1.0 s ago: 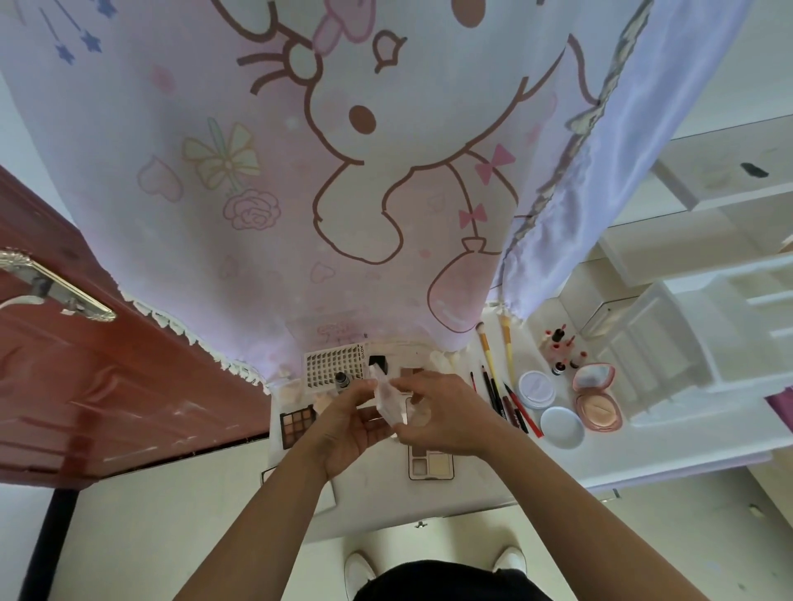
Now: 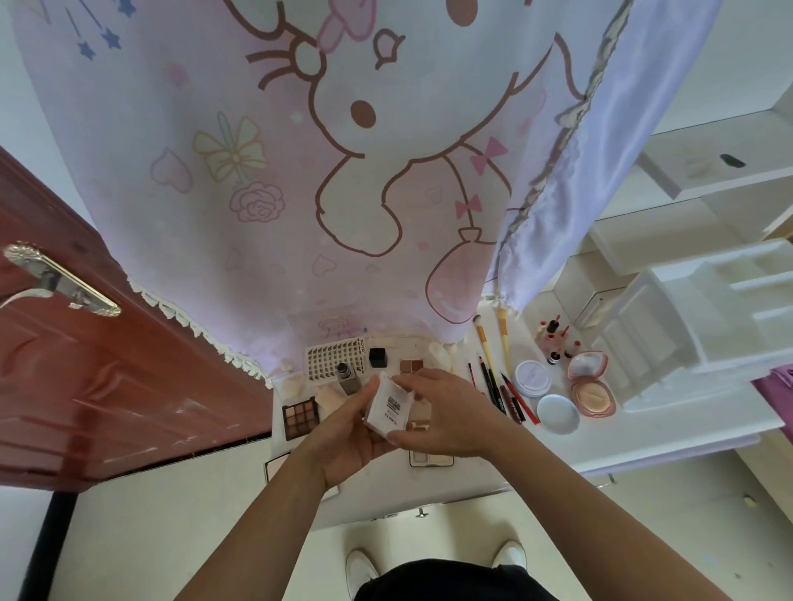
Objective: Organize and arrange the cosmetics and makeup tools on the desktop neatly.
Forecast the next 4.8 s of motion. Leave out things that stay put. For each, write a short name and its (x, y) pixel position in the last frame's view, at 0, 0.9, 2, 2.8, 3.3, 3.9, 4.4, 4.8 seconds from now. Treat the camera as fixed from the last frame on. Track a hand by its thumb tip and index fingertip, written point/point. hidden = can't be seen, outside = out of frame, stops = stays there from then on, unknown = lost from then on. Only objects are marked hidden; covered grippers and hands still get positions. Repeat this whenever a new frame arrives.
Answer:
small clear-lidded eyeshadow palette: (389, 408) (392, 401) (375, 458) stops
silver mirrored powder compact: hidden hidden (388, 410) (395, 403) (370, 412) (357, 392) (379, 410) (381, 404)
left hand: (380, 379)/(405, 389) (371, 394)/(398, 412) (355, 480)/(365, 469) (407, 423)/(385, 397) (377, 422)/(354, 396) (362, 390)/(367, 381) (377, 405)/(380, 380) (384, 427)/(386, 368)
right hand: (391, 433)/(391, 372) (403, 376)/(404, 372) (401, 466)/(383, 456) (431, 455)/(412, 442) (413, 423)/(405, 409) (372, 406)/(382, 398) (391, 424)/(380, 407) (387, 445)/(383, 381)

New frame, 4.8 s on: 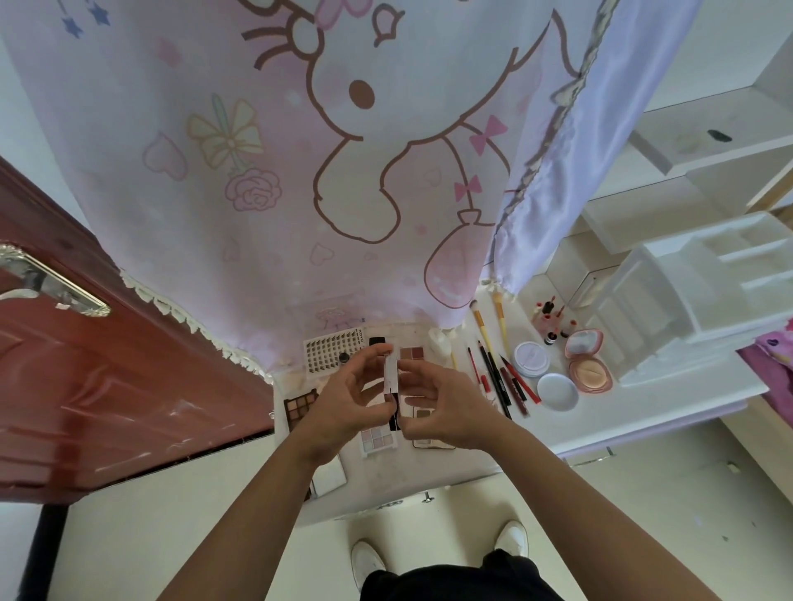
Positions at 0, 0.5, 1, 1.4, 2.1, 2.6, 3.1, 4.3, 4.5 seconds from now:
silver mirrored powder compact: (392, 387) (370, 375) (378, 378) (378, 381) (375, 380) (393, 395) (414, 398) (415, 384) (386, 391)
left hand: (396, 408)/(394, 351) (356, 366)/(379, 365) (377, 371)/(393, 379) (376, 377)/(392, 383) (357, 371)/(399, 384) (389, 395)/(397, 389) (401, 411)/(408, 387) (410, 397)/(403, 385) (381, 404)/(374, 394)
right hand: (399, 426)/(391, 364) (388, 401)/(388, 364) (389, 400)/(375, 364) (386, 420)/(377, 361) (408, 346)/(393, 356) (405, 346)/(399, 335) (439, 356)/(433, 348) (438, 378)/(431, 375) (409, 386)/(405, 381)

